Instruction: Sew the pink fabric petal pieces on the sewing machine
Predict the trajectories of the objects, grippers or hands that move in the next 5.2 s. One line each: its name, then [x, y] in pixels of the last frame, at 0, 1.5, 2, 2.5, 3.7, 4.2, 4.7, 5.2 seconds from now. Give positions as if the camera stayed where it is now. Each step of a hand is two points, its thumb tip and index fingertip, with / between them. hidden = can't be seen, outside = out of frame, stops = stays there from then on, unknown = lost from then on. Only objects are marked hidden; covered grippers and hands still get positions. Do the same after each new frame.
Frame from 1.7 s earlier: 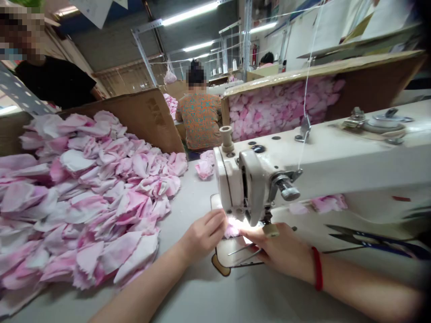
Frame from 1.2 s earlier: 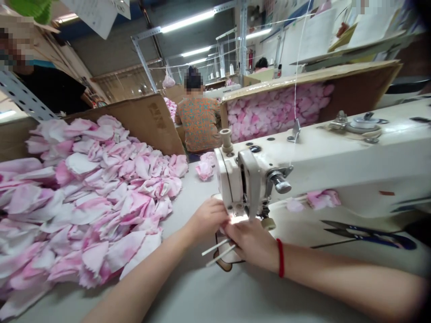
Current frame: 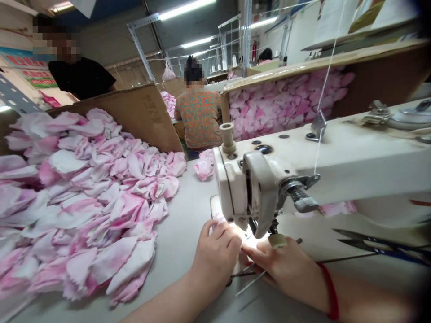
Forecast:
metal tweezers: [259, 272] [320, 256] [320, 256] hidden hidden hidden [262, 237] [259, 244]
pink and white fabric petal: [228, 228] [237, 233] [228, 225] [226, 225] [225, 222] [228, 225] [236, 238] [238, 244]
left hand: [238, 241]/[243, 237] [230, 243]/[243, 239] [234, 247]/[245, 242] [238, 251]/[247, 244] [233, 243]/[244, 235] [236, 240]/[245, 238] [236, 238]/[239, 241] [236, 236]/[240, 238]

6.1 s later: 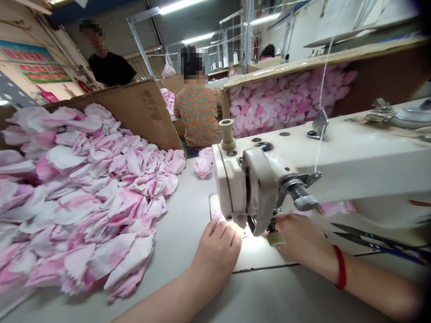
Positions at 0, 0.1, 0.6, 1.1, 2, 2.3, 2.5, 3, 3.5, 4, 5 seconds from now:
metal tweezers: hidden hidden hidden [259, 233] [259, 236] hidden hidden hidden hidden hidden [234, 306]
pink and white fabric petal: [221, 220] [221, 218] [227, 227] [232, 229] [223, 222] [222, 220] [221, 221] [220, 221] [219, 217] [219, 213] [185, 252]
left hand: [232, 239]/[240, 234] [232, 238]/[239, 233] [225, 239]/[231, 239] [236, 242]/[241, 242] [235, 241]/[242, 237] [231, 246]/[241, 237] [234, 242]/[241, 238] [233, 245]/[242, 239] [231, 236]/[239, 237] [233, 236]/[235, 241] [163, 250]/[168, 240]
right hand: [267, 227]/[272, 236] [267, 225]/[275, 237] [267, 223]/[274, 234] [270, 230]/[276, 237] [271, 233]/[272, 237] [269, 232]/[271, 235] [269, 233]/[274, 239] [269, 232]/[271, 236] [268, 227]/[271, 234] [269, 220]/[277, 223] [222, 296]/[225, 306]

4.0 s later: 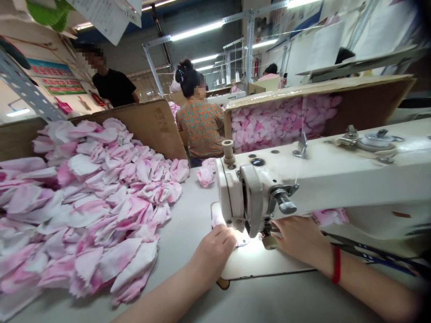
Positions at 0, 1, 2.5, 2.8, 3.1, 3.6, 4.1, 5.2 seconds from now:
metal tweezers: hidden [234, 310] hidden hidden outside [243, 308] [248, 285] hidden
pink and white fabric petal: [221, 220] [190, 253] hidden outside [209, 319] outside [226, 297] hidden
left hand: [234, 242]/[236, 247] [171, 249]/[175, 242] unknown
right hand: [268, 228]/[275, 232] [223, 300]/[226, 310] unknown

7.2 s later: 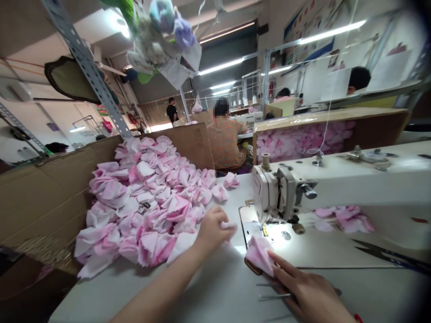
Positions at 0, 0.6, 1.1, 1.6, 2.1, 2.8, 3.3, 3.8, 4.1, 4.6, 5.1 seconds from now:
metal tweezers: [283, 291] [282, 289] [285, 291] [283, 291] [285, 284] [283, 275] [284, 275] [285, 272] [285, 271] [284, 243] [292, 239]
small pale pink fabric petal: [228, 231] [231, 261] [234, 279] [229, 277] [234, 287] [262, 234] [263, 236] [263, 234] [265, 239] [262, 233] [265, 229]
left hand: [233, 228]/[230, 231] [238, 276]/[244, 269] [237, 278]/[242, 275] [233, 288]/[238, 288] [233, 298]/[242, 292] [272, 246]/[271, 244] [274, 245]/[276, 244] [275, 244]/[279, 241] [273, 246]/[277, 243] [267, 249]/[276, 242] [267, 237]/[275, 234]
right hand: [287, 285]/[266, 269] [285, 283]/[268, 271] [288, 286]/[271, 271] [290, 289]/[271, 272] [295, 283]/[276, 270] [278, 264]/[273, 262] [279, 265]/[276, 263] [283, 264]/[277, 262] [288, 269]/[278, 263] [293, 240]/[299, 248] [292, 233]/[302, 242]

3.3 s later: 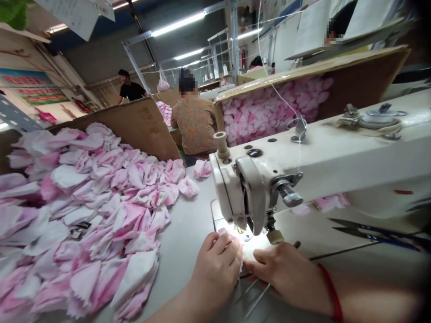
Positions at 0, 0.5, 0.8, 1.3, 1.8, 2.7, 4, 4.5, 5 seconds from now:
metal tweezers: [260, 288] [262, 283] [261, 282] [260, 242] [267, 237] hidden outside outside outside
small pale pink fabric petal: [234, 242] [235, 240] [238, 245] [233, 240] [237, 235] [223, 227] [234, 311] [238, 322] outside
left hand: [246, 259]/[249, 252] [248, 255]/[253, 248] [245, 257]/[251, 249] [239, 263]/[249, 248] [238, 246]/[247, 238] [227, 252]/[246, 238] [233, 304]/[232, 297] outside/[234, 294] outside
right hand: [254, 276]/[251, 272] [258, 273]/[252, 270] [265, 280]/[253, 272] [269, 238]/[276, 245] [268, 229]/[278, 238] [275, 229]/[272, 224] outside/[287, 321] unknown

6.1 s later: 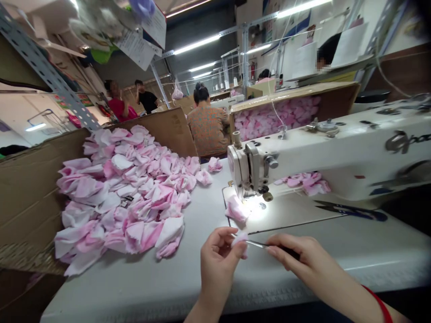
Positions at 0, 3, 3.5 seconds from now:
small pale pink fabric petal: [240, 243] [245, 216] [244, 219]
left hand: [245, 242]/[238, 234] [245, 208]/[251, 207] [244, 210]/[250, 211]

